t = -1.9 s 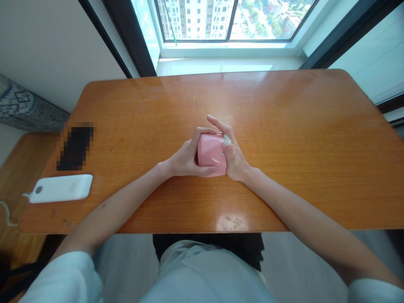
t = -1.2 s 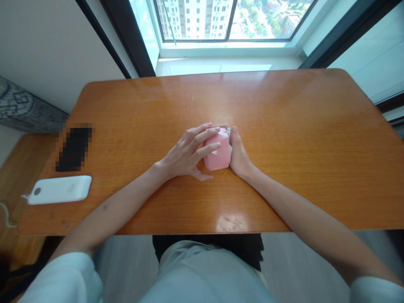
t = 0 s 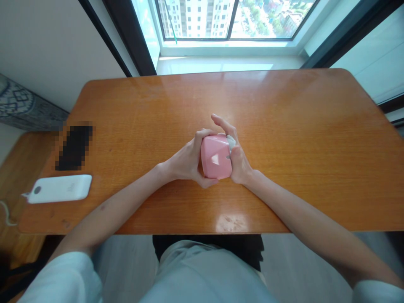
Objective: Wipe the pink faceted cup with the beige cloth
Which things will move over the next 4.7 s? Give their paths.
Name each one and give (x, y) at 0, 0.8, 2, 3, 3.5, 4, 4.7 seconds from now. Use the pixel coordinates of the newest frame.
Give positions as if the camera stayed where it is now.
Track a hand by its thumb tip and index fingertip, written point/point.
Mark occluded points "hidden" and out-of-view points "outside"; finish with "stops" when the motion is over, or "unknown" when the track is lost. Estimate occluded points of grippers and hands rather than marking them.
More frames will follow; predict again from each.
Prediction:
beige cloth: (231, 143) (237, 137) (241, 141) (235, 152) (234, 141) (233, 154) (231, 145)
left hand: (216, 189)/(218, 136) (213, 183)/(220, 144) (209, 185)/(215, 127) (215, 178)/(228, 151) (219, 177)/(217, 145) (218, 178)/(232, 151) (214, 199)/(213, 143)
right hand: (234, 150)/(213, 120) (238, 140)/(217, 132) (240, 145)/(217, 130) (231, 168)/(215, 133) (239, 140)/(214, 125) (226, 174)/(211, 133) (235, 153)/(213, 121)

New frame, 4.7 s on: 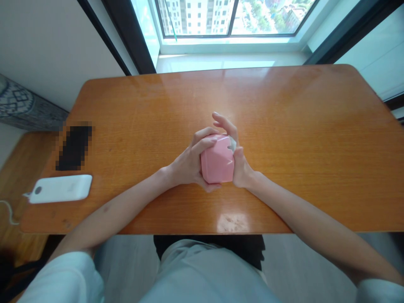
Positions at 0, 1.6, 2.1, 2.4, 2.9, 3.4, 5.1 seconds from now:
pink faceted cup: (218, 159) (215, 161) (208, 172) (201, 167) (206, 140) (196, 136) hidden
beige cloth: (232, 145) (232, 154) (225, 180) (237, 167) (252, 108) (213, 127) (206, 130)
left hand: (215, 199)/(214, 142) (218, 146)/(231, 152) (217, 154)/(228, 167) (205, 148)/(221, 159) (200, 134)/(213, 127) (194, 120)/(205, 120) unknown
right hand: (236, 153)/(214, 120) (221, 171)/(209, 127) (208, 199)/(193, 172) (218, 176)/(224, 139) (239, 130)/(234, 103) (212, 133)/(205, 108) (203, 143)/(197, 119)

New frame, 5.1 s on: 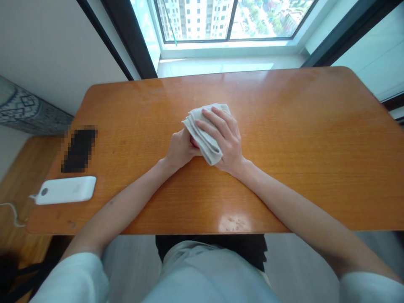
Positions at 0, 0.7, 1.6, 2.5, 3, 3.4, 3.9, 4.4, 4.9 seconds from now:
pink faceted cup: hidden (199, 137) (199, 137) (204, 134) (195, 145) (206, 133) (209, 131) (199, 142) (209, 133)
beige cloth: (207, 132) (210, 128) (209, 128) (216, 125) (209, 132) (222, 122) (230, 115) (215, 126) (224, 120)
right hand: (204, 145)/(197, 122) (209, 145)/(204, 118) (210, 143)/(203, 118) (216, 137)/(207, 115) (207, 150)/(198, 124) (221, 134)/(211, 113) (230, 116)/(218, 114) (206, 143)/(201, 120) (222, 129)/(214, 116)

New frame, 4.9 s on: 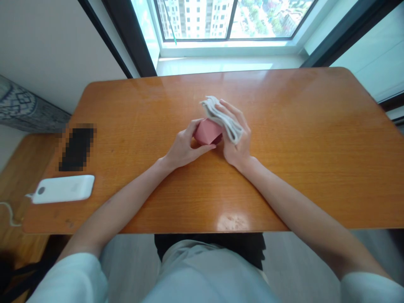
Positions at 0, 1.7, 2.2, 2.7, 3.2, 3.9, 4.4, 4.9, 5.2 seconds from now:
pink faceted cup: (208, 132) (209, 130) (202, 136) (197, 141) (191, 145) (210, 130) (209, 131) (211, 130) (197, 142)
beige cloth: (223, 120) (228, 117) (215, 125) (206, 131) (207, 129) (227, 113) (226, 115) (229, 113) (209, 128)
right hand: (222, 128)/(213, 116) (225, 125)/(215, 108) (211, 143)/(202, 118) (196, 151)/(188, 131) (200, 151)/(192, 127) (232, 120)/(219, 108) (229, 123)/(217, 108) (231, 121)/(218, 108) (208, 145)/(201, 123)

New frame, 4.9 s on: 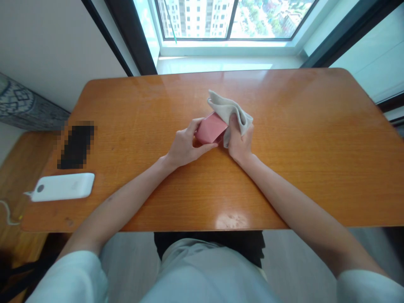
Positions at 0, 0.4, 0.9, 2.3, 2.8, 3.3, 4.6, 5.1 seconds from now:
pink faceted cup: (211, 129) (198, 141) (196, 145) (210, 133) (211, 127) (211, 127) (215, 127) (215, 127)
beige cloth: (230, 112) (210, 127) (206, 129) (227, 116) (231, 112) (230, 108) (237, 108) (212, 127)
left hand: (217, 146)/(207, 123) (214, 145)/(204, 134) (215, 144)/(205, 133) (215, 147)/(205, 126) (215, 147)/(205, 124) (215, 146)/(205, 122) (218, 146)/(210, 120) unknown
right hand: (232, 120)/(219, 107) (209, 143)/(202, 121) (207, 150)/(196, 126) (226, 122)/(215, 115) (233, 115)/(219, 115) (235, 110)/(223, 115) (242, 109)/(230, 115) (197, 148)/(188, 127)

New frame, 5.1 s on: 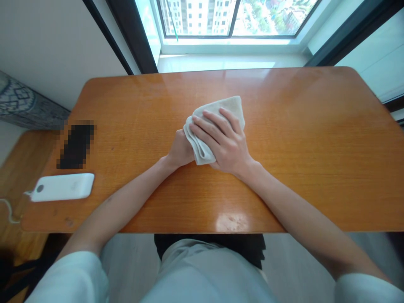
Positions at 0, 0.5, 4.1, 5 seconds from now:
pink faceted cup: (216, 127) (216, 127) (213, 126) (208, 134)
beige cloth: (213, 127) (236, 109) hidden (217, 119)
right hand: (198, 149)/(188, 127) (242, 112)/(226, 112) unknown

